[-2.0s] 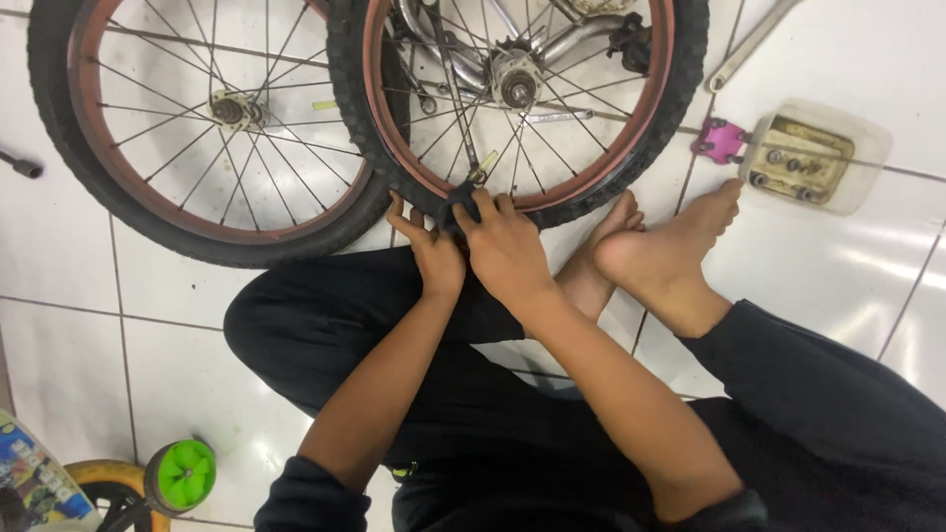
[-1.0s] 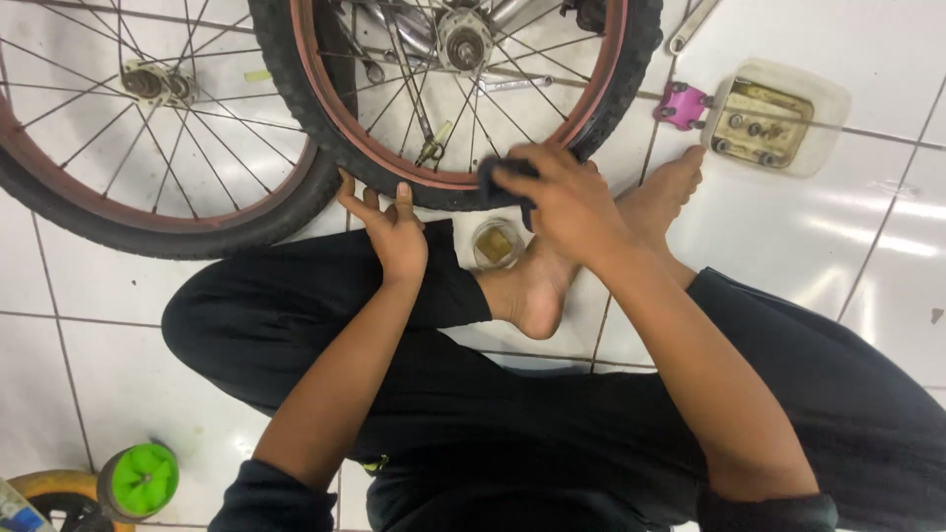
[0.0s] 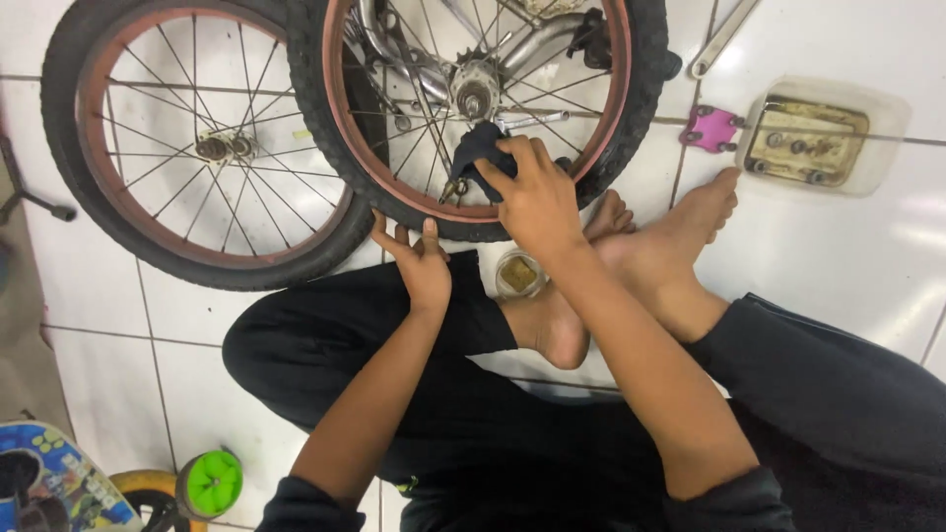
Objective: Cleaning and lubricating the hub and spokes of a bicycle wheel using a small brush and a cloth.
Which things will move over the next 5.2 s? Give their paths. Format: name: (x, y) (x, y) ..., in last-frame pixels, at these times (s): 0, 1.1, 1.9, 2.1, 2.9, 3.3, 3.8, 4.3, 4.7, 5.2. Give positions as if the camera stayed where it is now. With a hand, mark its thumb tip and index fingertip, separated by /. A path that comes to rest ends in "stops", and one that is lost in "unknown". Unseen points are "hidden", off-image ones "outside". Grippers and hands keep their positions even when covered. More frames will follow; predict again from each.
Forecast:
dark navy cloth: (480, 154) (464, 217) (499, 145) (527, 134) (566, 161) (527, 120) (589, 97) (596, 91) (544, 144) (377, 141)
left hand: (424, 222)/(376, 211) (422, 223)/(375, 211) (429, 227)/(383, 216) (427, 225)/(379, 215) (428, 224)/(381, 212) (425, 223)/(379, 213) (427, 226)/(380, 217) (443, 227)/(353, 166) (438, 220)/(335, 180) (444, 235)/(350, 178)
right hand: (511, 179)/(479, 165) (492, 226)/(459, 222) (524, 185)/(492, 151) (556, 190)/(530, 127) (601, 183)/(576, 163) (549, 145)/(524, 135) (611, 126)/(592, 96) (608, 129)/(593, 103) (573, 174)/(549, 147) (405, 170)/(385, 147)

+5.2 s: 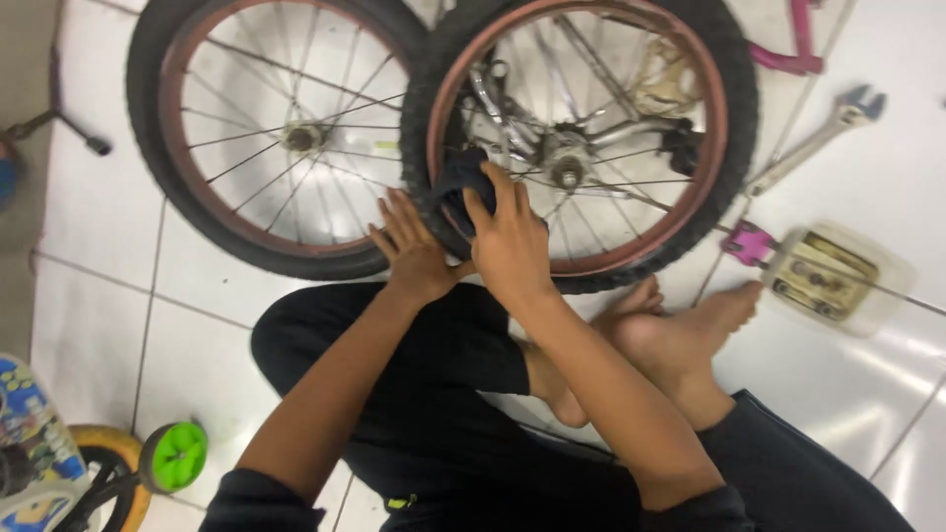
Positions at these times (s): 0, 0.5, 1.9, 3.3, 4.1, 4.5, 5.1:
bicycle wheel with knobby tire and sprocket: (571, 154) (571, 154) (571, 154) (571, 154) (571, 154) (555, 162) (615, 175)
dark navy cloth: (463, 183) (500, 182) (496, 187) (481, 218) (540, 185) (543, 216) (579, 259)
left hand: (476, 269)/(404, 196) (489, 265)/(399, 200) (485, 265)/(403, 195) (476, 267)/(401, 203) (442, 1)/outside outside/(471, 8) (634, 62)/(578, 34)
right hand: (481, 215)/(469, 190) (507, 196)/(502, 190) (501, 205)/(491, 193) (488, 252)/(489, 224) (533, 229)/(540, 173) (539, 249)/(540, 200) (576, 286)/(584, 247)

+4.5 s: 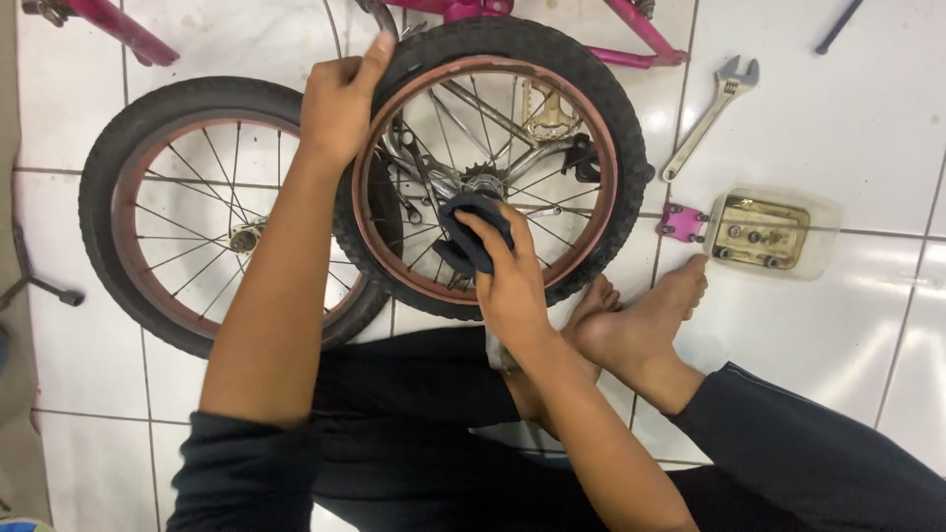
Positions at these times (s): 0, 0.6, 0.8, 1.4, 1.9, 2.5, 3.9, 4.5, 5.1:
bicycle wheel with knobby tire and sprocket: (485, 180) (506, 180) (520, 200) (552, 204) (550, 212) (559, 220) (569, 219) (540, 210) (557, 215)
dark navy cloth: (471, 231) (514, 270) (535, 282) (589, 188) (682, 200) (598, 222) (596, 241) (589, 239) (545, 257)
left hand: (385, 44)/(373, 72) (455, 83)/(417, 73) (479, 126)/(443, 96) (488, 125)/(464, 118) (514, 127)/(475, 125) (489, 145)/(462, 144) (471, 100)/(461, 75) (447, 99)/(426, 105) (484, 116)/(462, 80)
right hand: (480, 261)/(461, 216) (516, 286)/(506, 248) (536, 291)/(520, 250) (519, 224)/(573, 137) (615, 202)/(632, 167) (545, 208)/(533, 182) (588, 258)/(570, 241) (575, 254)/(569, 236) (539, 278)/(524, 266)

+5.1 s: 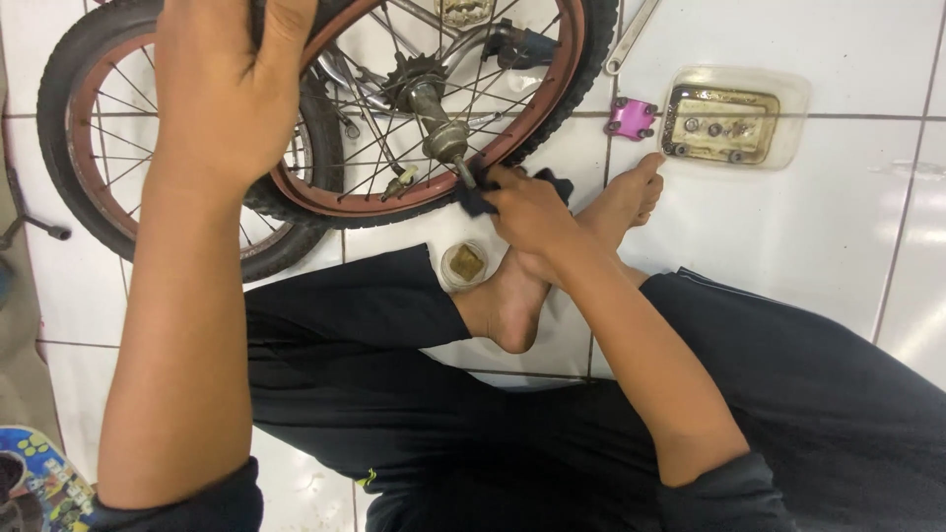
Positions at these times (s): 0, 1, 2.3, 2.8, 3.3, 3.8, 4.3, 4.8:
bicycle wheel with knobby tire and sprocket: (430, 108) (396, 113) (397, 100) (395, 116) (406, 136) (388, 125) (379, 111) (346, 125)
dark navy cloth: (495, 189) (332, 119) (430, 205) (524, 165) (540, 187) stops
left hand: outside (227, 39)/outside (314, 63)/(288, 43) (287, 58)/(242, 10) (325, 115)/(298, 12) (274, 110)/outside (279, 51)/outside outside
right hand: (498, 216)/(484, 204) (330, 178)/(323, 145) (472, 207)/(425, 205) (532, 192)/(541, 165) (470, 188)/(476, 145) (430, 211)/(470, 133) (360, 309)/(384, 212) (536, 182)/(594, 90)

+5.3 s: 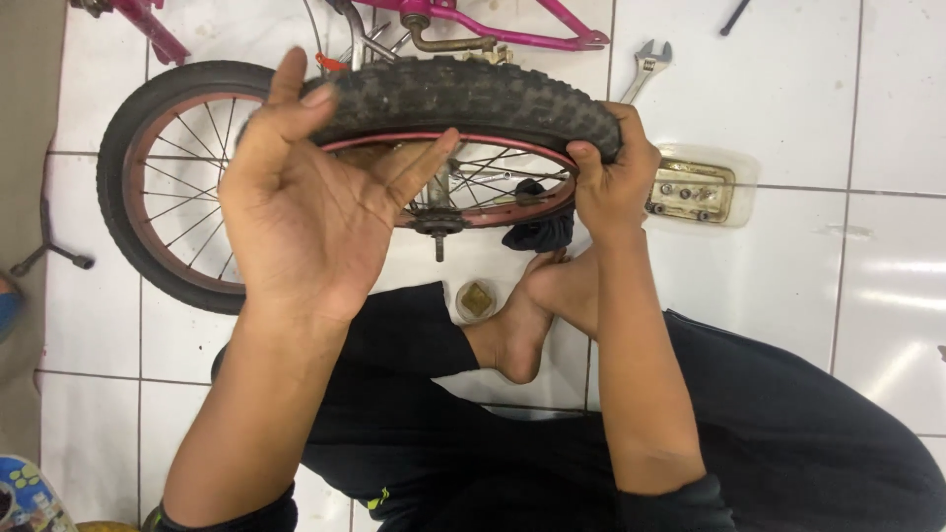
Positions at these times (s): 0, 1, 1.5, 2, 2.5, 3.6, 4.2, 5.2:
bicycle wheel with knobby tire and sprocket: (436, 177) (454, 165) (428, 194) (426, 184) (413, 176) (414, 178) (414, 181) (416, 189)
left hand: (313, 116)/(305, 41) (318, 166)/(309, 146) (285, 224)/(268, 199) (277, 214)/(271, 201) (266, 204)/(263, 198) (262, 212)/(260, 197) stops
right hand: (567, 140)/(588, 115) (601, 108)/(620, 70) (530, 239)/(540, 216) (521, 259)/(511, 240) (498, 297)/(488, 291) (483, 307)/(491, 302) (488, 310)/(481, 286) (495, 307)/(475, 290)

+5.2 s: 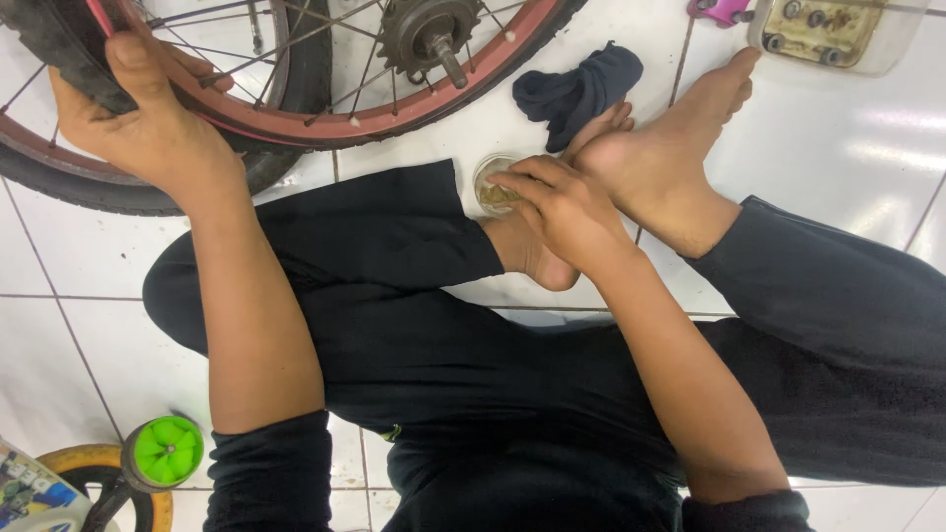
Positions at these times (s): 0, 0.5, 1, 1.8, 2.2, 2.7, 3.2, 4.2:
left hand: (128, 54)/(114, 17) (128, 52)/(117, 17) (130, 55)/(116, 17) (136, 60)/(119, 19) (142, 65)/(131, 25) (140, 62)/(125, 22) (141, 62)/(129, 27) (145, 61)/(132, 28)

